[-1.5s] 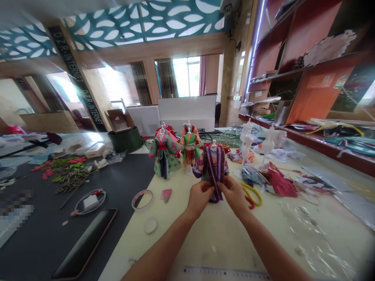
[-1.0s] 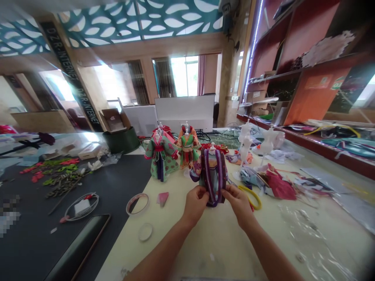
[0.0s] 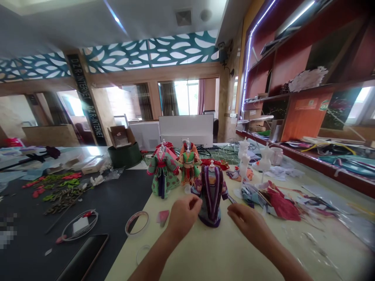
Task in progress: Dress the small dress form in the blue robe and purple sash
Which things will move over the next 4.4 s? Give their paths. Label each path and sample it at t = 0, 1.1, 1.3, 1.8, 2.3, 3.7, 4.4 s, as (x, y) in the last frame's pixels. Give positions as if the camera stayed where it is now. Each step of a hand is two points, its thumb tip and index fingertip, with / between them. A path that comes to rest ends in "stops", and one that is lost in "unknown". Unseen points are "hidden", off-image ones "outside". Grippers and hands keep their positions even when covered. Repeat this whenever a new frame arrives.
left hand: (201, 199)/(201, 206) (205, 167)/(204, 171) (206, 167)/(204, 172) (205, 171)/(202, 168) (207, 175)/(208, 166) (211, 175)/(210, 164) (205, 208)/(205, 206)
right hand: (229, 212)/(228, 212) (221, 171)/(222, 175) (220, 171)/(222, 175) (220, 173)/(223, 174) (220, 174)/(216, 166) (217, 174)/(213, 165) (224, 209)/(223, 205)

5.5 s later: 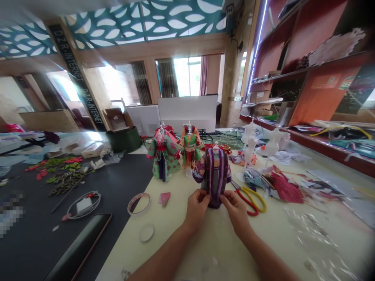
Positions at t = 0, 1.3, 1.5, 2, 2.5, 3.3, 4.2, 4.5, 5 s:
left hand: (211, 194)/(209, 197) (213, 199)/(214, 199) (213, 198)/(214, 201) (215, 199)/(216, 202) (217, 199)/(218, 203) (220, 205)/(220, 203) (218, 207)/(220, 203) (217, 204)/(218, 202) (219, 204)/(219, 207)
right hand: (220, 194)/(220, 197) (220, 201)/(223, 202) (219, 203)/(222, 203) (219, 204)/(223, 209) (218, 204)/(223, 209) (219, 204)/(223, 208) (219, 204)/(219, 204) (218, 205)/(218, 203) (216, 201)/(217, 203)

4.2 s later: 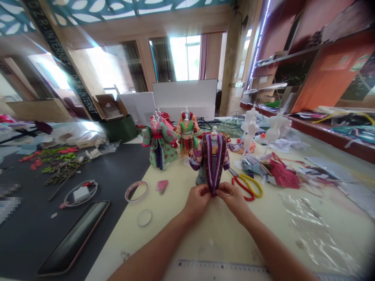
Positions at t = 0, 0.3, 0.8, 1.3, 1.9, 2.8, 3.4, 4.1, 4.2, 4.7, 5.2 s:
left hand: (214, 193)/(217, 189) (214, 190)/(215, 188) (216, 190)/(216, 193) (211, 190)/(211, 190) (211, 194)/(215, 187) (207, 189)/(208, 185) (209, 188)/(208, 180) (198, 148)/(198, 149) (199, 141)/(199, 144) (206, 135)/(204, 139) (206, 137)/(204, 140)
right hand: (216, 191)/(216, 191) (215, 191)/(215, 190) (213, 188)/(214, 189) (214, 189)/(214, 185) (221, 188)/(217, 187) (216, 188)/(215, 186) (216, 187)/(216, 183) (235, 154)/(233, 153) (232, 146)/(229, 147) (224, 136)/(223, 141) (225, 140)/(224, 144)

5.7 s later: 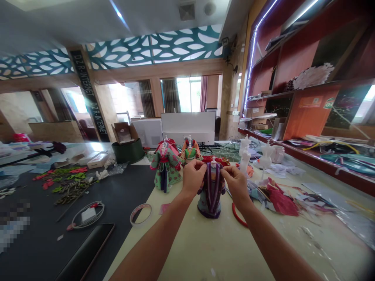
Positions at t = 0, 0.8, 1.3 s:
left hand: (206, 164)/(205, 166) (189, 180)/(190, 188) (193, 181)/(191, 179)
right hand: (222, 169)/(222, 171) (232, 187)/(230, 189) (229, 186)/(228, 185)

